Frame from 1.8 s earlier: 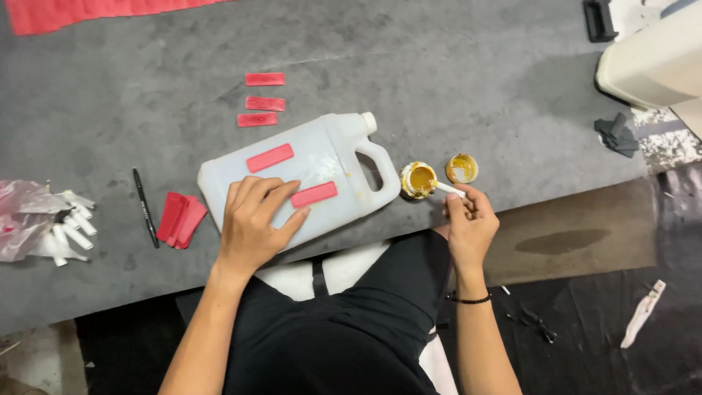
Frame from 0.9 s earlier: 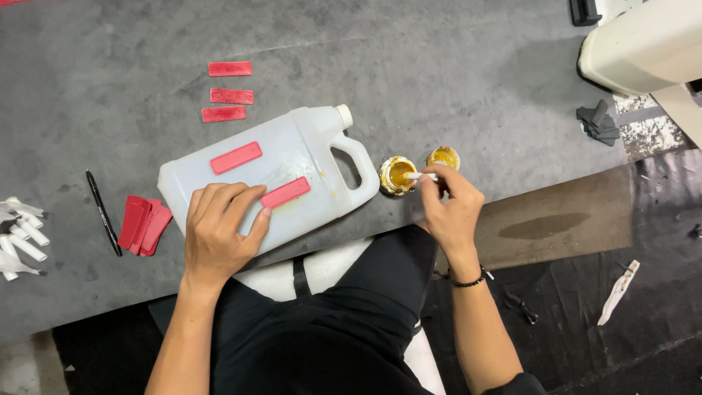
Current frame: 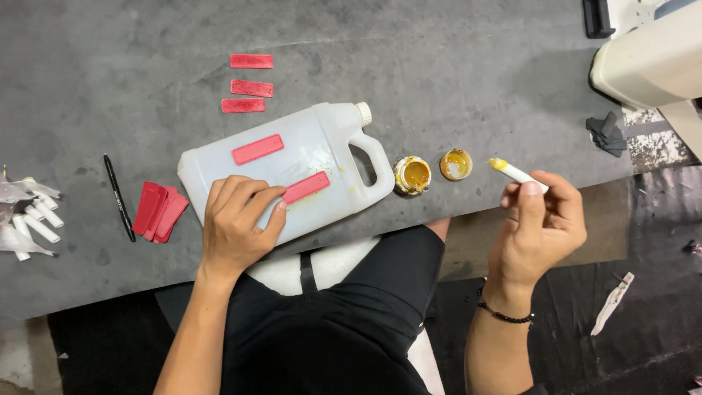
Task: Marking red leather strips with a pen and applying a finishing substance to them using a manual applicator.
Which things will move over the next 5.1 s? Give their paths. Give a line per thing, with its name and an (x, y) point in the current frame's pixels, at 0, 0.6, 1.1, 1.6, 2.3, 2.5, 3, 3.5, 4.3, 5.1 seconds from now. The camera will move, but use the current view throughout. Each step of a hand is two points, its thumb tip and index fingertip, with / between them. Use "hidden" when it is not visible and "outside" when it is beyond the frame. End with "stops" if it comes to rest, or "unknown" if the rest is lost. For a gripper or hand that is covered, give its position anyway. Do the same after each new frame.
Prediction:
white applicator stick with yellow tip: (518, 176) (383, 182) (313, 186) (285, 200) (282, 207) (305, 190) (284, 199) (274, 197) (294, 195) (299, 190)
left hand: (278, 198)/(281, 192) (272, 194)/(274, 193) (261, 191)/(265, 191) (251, 187)/(258, 189) (247, 186)/(256, 187) stops
right hand: (530, 183)/(530, 179) (395, 181)/(395, 175) (317, 190)/(313, 186) (293, 201)/(291, 198) (291, 210)/(286, 207) (307, 196)/(305, 193) (292, 200)/(287, 198) (286, 197)/(281, 193) (299, 197)/(294, 196) (309, 194)/(304, 191)

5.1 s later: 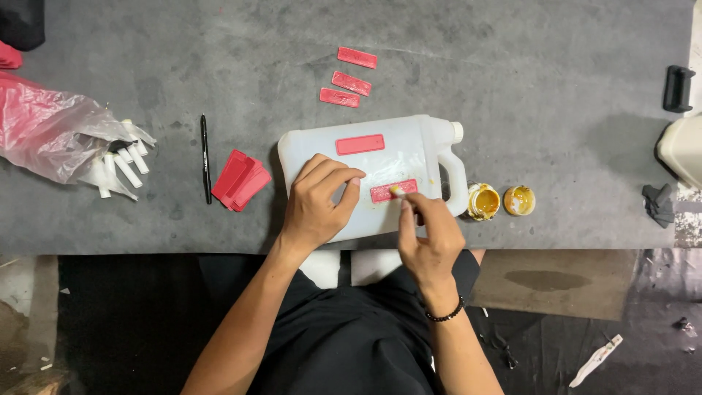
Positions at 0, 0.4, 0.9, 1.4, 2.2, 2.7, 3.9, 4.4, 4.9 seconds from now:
white applicator stick with yellow tip: (400, 194) (415, 187) (408, 187) (425, 190) (413, 198) (408, 201) (454, 186) (455, 184) (464, 186)
red leather strip: (394, 191) (394, 191) (394, 191) (394, 191) (394, 191) (394, 191) (394, 191) (400, 198) (409, 187)
left hand: (356, 175)/(363, 178) (356, 175)/(363, 178) (357, 175)/(364, 178) (356, 175)/(364, 178) (355, 175)/(364, 177) (355, 175)/(364, 177) (371, 198)/(373, 198) (379, 205)/(378, 202) (377, 188)/(378, 178)
right hand: (408, 200)/(405, 196) (420, 185)/(418, 183) (415, 190)/(412, 187) (430, 192)/(428, 191) (421, 199)/(418, 197) (414, 206)/(410, 203) (467, 193)/(465, 189) (467, 191)/(468, 186) (476, 195)/(476, 189)

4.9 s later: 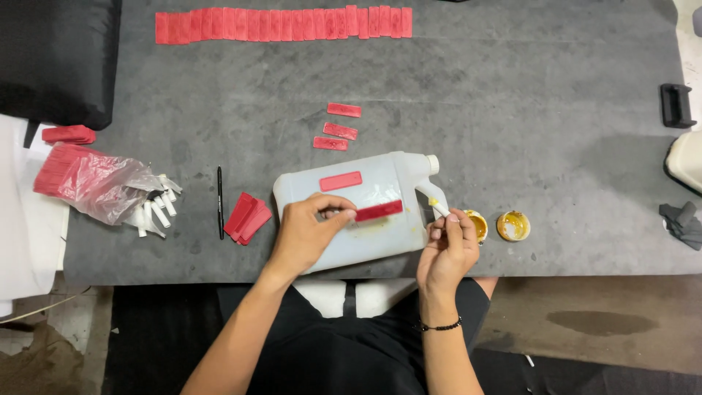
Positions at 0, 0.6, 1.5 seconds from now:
white applicator stick with yellow tip: (441, 210) (452, 189) (452, 208)
red leather strip: (378, 211) (348, 88) (348, 82)
left hand: (350, 213)/(352, 204) (331, 84)/(336, 87) (335, 177)/(334, 162)
right hand: (453, 217)/(453, 211) (461, 197)/(462, 192) (462, 215)/(461, 210)

